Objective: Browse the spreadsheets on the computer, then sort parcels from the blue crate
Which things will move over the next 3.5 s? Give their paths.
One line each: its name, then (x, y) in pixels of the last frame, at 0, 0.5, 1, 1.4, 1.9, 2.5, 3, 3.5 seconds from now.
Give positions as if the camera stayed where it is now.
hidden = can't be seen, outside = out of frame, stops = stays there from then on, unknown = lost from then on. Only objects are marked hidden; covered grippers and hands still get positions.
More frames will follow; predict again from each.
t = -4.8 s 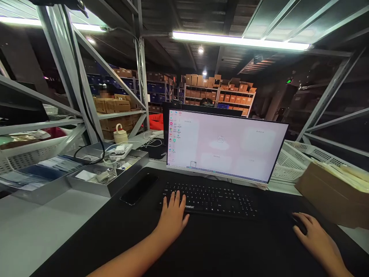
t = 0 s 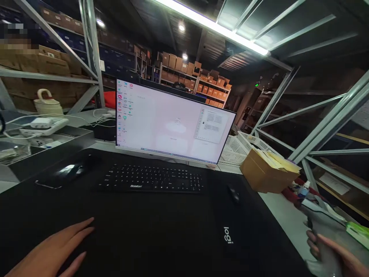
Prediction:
gray handheld barcode scanner: (324, 225) (276, 234) (215, 245) (154, 256) (143, 276) (150, 269) (174, 232) (170, 234)

